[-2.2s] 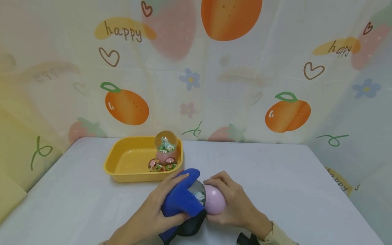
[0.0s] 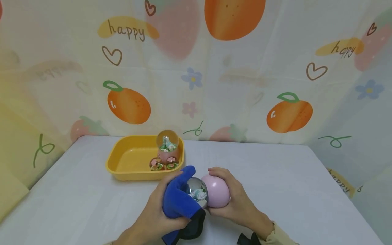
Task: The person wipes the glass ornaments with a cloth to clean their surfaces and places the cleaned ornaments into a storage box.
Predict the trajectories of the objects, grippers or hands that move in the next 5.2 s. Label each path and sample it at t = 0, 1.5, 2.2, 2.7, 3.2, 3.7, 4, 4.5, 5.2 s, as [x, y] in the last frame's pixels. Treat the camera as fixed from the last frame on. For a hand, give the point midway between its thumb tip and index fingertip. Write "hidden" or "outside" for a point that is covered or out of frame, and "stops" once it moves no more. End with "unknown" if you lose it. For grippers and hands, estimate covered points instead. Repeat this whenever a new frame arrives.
snow globe with pink base: [208, 192] [201, 204] [202, 199] [205, 193] [206, 193] [205, 193] [205, 193] [204, 197] [202, 202]
blue and black cleaning cloth: [181, 206] [174, 209] [175, 208] [180, 208] [183, 208] [182, 207] [182, 208] [179, 210] [174, 211]
left hand: [184, 191] [182, 191] [185, 192] [186, 193] [186, 197] [188, 199] [186, 197] [186, 193] [183, 194]
right hand: [204, 189] [200, 209] [203, 201] [205, 188] [204, 185] [204, 183] [205, 184] [202, 193] [201, 201]

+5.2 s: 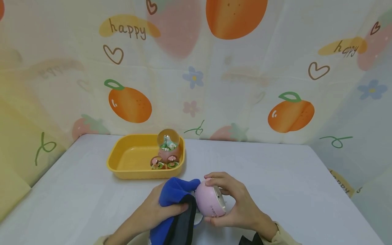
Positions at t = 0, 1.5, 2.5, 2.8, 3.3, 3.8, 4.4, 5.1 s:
snow globe with pink base: [203, 201] [203, 187] [203, 199] [203, 200] [200, 209] [204, 195] [214, 185] [214, 196]
blue and black cleaning cloth: [175, 210] [179, 202] [178, 208] [178, 209] [173, 212] [176, 205] [181, 201] [180, 202]
right hand: [201, 200] [205, 184] [201, 196] [200, 201] [203, 213] [206, 194] [213, 178] [205, 188]

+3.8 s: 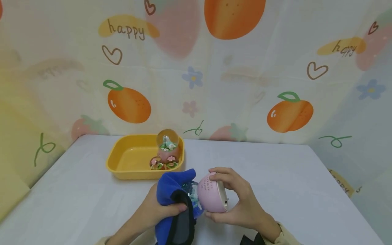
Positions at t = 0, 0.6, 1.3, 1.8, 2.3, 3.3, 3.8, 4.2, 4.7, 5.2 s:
snow globe with pink base: [203, 195] [213, 185] [213, 196] [211, 199] [205, 199] [202, 203] [203, 204] [201, 205] [204, 201] [202, 206]
blue and black cleaning cloth: [175, 205] [180, 201] [179, 202] [178, 202] [177, 203] [179, 204] [183, 207] [173, 204] [183, 207] [172, 205]
left hand: [183, 186] [182, 190] [181, 188] [181, 187] [179, 185] [182, 186] [186, 193] [176, 183] [186, 190] [174, 184]
right hand: [205, 194] [212, 178] [205, 188] [202, 191] [198, 193] [190, 205] stops

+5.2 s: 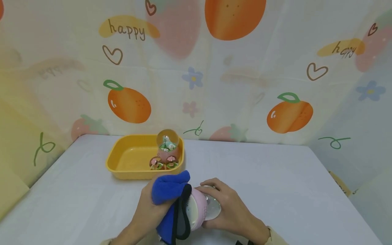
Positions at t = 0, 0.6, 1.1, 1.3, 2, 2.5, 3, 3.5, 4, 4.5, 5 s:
snow globe with pink base: [202, 206] [202, 204] [204, 197] [204, 198] [205, 198] [203, 200] [204, 202] [204, 194] [205, 192] [205, 194] [205, 196]
blue and black cleaning cloth: [172, 206] [175, 207] [174, 202] [176, 204] [177, 203] [183, 208] [177, 207] [176, 202] stops
left hand: [174, 184] [178, 186] [175, 182] [180, 185] [181, 187] [190, 197] [182, 191] [184, 187] [186, 190] [185, 197] [182, 192]
right hand: [192, 205] [197, 200] [201, 194] [200, 194] [201, 193] [199, 198] [197, 201] [201, 193] [202, 191] [200, 191] [200, 194]

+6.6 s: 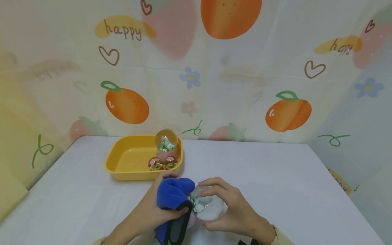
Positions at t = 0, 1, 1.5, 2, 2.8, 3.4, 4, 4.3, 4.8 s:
snow globe with pink base: [201, 206] [200, 200] [199, 193] [202, 194] [198, 210] [194, 216] [206, 186] [205, 172] [180, 152]
blue and black cleaning cloth: [174, 206] [166, 201] [166, 201] [173, 204] [169, 203] [165, 200] [170, 201] [171, 204] [181, 217]
left hand: [180, 189] [174, 187] [174, 187] [177, 190] [176, 185] [170, 182] [175, 187] [176, 193] [184, 211]
right hand: [195, 208] [200, 202] [200, 187] [201, 190] [198, 212] [200, 217] [205, 185] [207, 169] [181, 148]

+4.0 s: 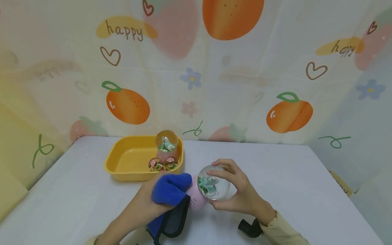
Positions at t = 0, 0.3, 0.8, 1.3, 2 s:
snow globe with pink base: [206, 187] [206, 174] [181, 153] [160, 146] [138, 146]
blue and black cleaning cloth: [171, 202] [172, 205] [181, 218] [187, 230] [184, 233]
left hand: [175, 188] [177, 194] [185, 212] [187, 234] [187, 244]
right hand: [205, 186] [208, 170] [182, 149] [154, 141] [130, 141]

